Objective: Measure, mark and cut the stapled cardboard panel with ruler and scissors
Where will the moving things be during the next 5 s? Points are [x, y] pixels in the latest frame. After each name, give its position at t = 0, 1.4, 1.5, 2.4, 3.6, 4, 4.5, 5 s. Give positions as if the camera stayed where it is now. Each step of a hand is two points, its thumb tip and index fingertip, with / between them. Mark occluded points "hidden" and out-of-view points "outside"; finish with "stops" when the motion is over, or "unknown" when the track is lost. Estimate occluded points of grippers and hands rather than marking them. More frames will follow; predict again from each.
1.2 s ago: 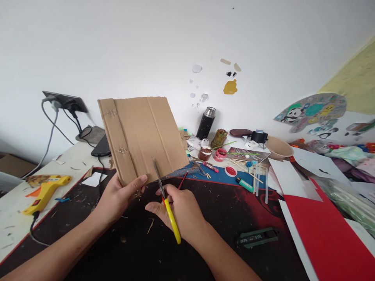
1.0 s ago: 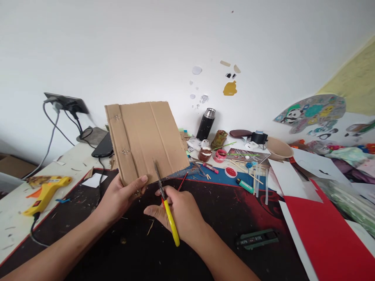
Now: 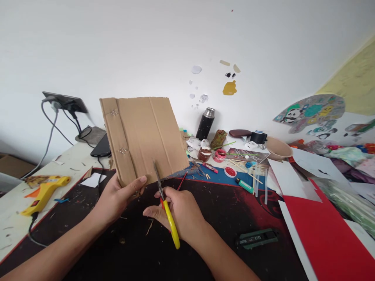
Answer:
stapled brown cardboard panel: [144, 140] [148, 144] [147, 144] [149, 145] [137, 146] [139, 148] [136, 146] [143, 149]
left hand: [150, 176]/[139, 182] [151, 179]/[142, 183] [151, 179]/[142, 184] [153, 179]/[142, 185] [139, 167]/[137, 163] [139, 167]/[139, 163] [140, 167]/[138, 166] [143, 170]/[140, 169]
right hand: [136, 215]/[153, 200] [148, 201]/[156, 206] [150, 200]/[156, 205] [157, 197]/[159, 206] [132, 229]/[151, 202] stops

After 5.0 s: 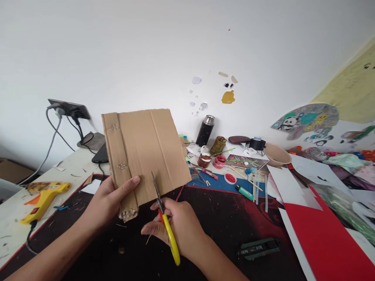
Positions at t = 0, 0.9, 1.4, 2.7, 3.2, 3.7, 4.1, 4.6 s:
scissors with yellow and red handles: [163, 214] [162, 201] [162, 197] [164, 201] stops
left hand: [145, 177]/[142, 176] [143, 169]/[141, 166] [142, 169]/[139, 167] [147, 174]/[143, 167] stops
right hand: [130, 238]/[150, 212] [135, 205]/[151, 207] [143, 197]/[154, 205] [154, 198]/[157, 209] [154, 199]/[158, 210] [140, 211]/[153, 204] [137, 217]/[152, 202] [138, 212]/[152, 204]

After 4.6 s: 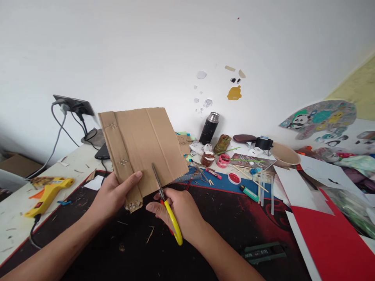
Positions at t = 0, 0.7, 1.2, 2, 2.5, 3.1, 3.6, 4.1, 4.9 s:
left hand: [147, 171]/[144, 167] [147, 171]/[145, 167] [147, 172]/[144, 170] [147, 173]/[144, 168] [138, 168]/[138, 164] [146, 171]/[142, 167] [145, 172]/[142, 167] [143, 171]/[136, 165] [142, 173]/[138, 167]
right hand: [139, 210]/[153, 202] [139, 211]/[155, 201] [147, 202]/[158, 208] [156, 197]/[161, 207] [158, 198]/[163, 207] [139, 219]/[155, 202] [135, 227]/[155, 206] [134, 235]/[159, 214] [136, 221]/[151, 206]

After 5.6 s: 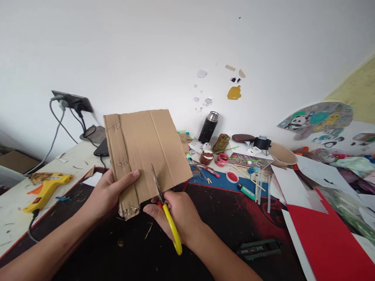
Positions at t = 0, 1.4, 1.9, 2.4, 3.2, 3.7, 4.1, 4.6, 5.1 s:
stapled brown cardboard panel: [146, 157] [137, 153] [138, 153] [138, 153] [147, 159] [143, 157] [141, 155] stops
right hand: [137, 210]/[151, 207] [152, 201]/[154, 207] [154, 200]/[154, 206] [151, 203]/[154, 209] [141, 214]/[149, 210] [146, 210]/[148, 205] [151, 205]/[152, 208] [153, 203]/[156, 212] [155, 203]/[156, 213]

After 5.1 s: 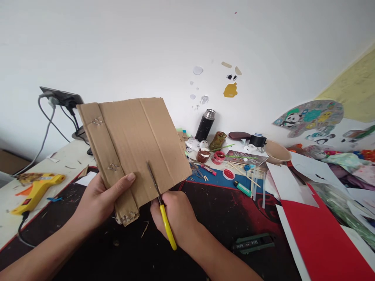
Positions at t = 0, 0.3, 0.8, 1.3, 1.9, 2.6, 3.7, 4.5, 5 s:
stapled brown cardboard panel: [135, 153] [133, 151] [134, 152] [134, 152] [141, 156] [138, 154] [85, 127] [153, 160] [152, 154]
scissors with yellow and red handles: [161, 205] [161, 205] [161, 204] [160, 204] [161, 204] [163, 204] [171, 191] [193, 177] [193, 177]
left hand: [138, 173]/[129, 164] [136, 176]/[130, 166] [138, 175]/[135, 167] [139, 172]/[137, 167] [140, 175]/[139, 170] [142, 178]/[140, 173] [100, 150]/[96, 139] [147, 188]/[147, 182] [150, 191]/[143, 193]
right hand: [151, 202]/[153, 211] [152, 202]/[152, 211] [149, 202]/[150, 210] [138, 211]/[150, 205] [144, 205]/[141, 206] [147, 207]/[145, 207] [154, 188]/[155, 193] [182, 165]/[180, 173] [181, 166]/[181, 176]

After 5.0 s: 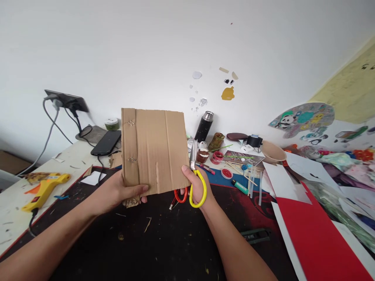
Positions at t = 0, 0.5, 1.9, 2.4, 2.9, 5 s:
stapled brown cardboard panel: [155, 153] [154, 150] [172, 154] [151, 155] [152, 173] [142, 202]
scissors with yellow and red handles: [193, 175] [193, 174] [204, 174] [189, 174] [204, 169] [194, 180]
left hand: [153, 187]/[147, 190] [155, 188]/[147, 189] [140, 199]/[151, 176] [126, 157]/[123, 152] unknown
right hand: [182, 164]/[182, 174] [182, 164]/[182, 174] [195, 159]/[191, 156] [184, 162]/[180, 172] [198, 157]/[190, 158] [181, 170]/[173, 173]

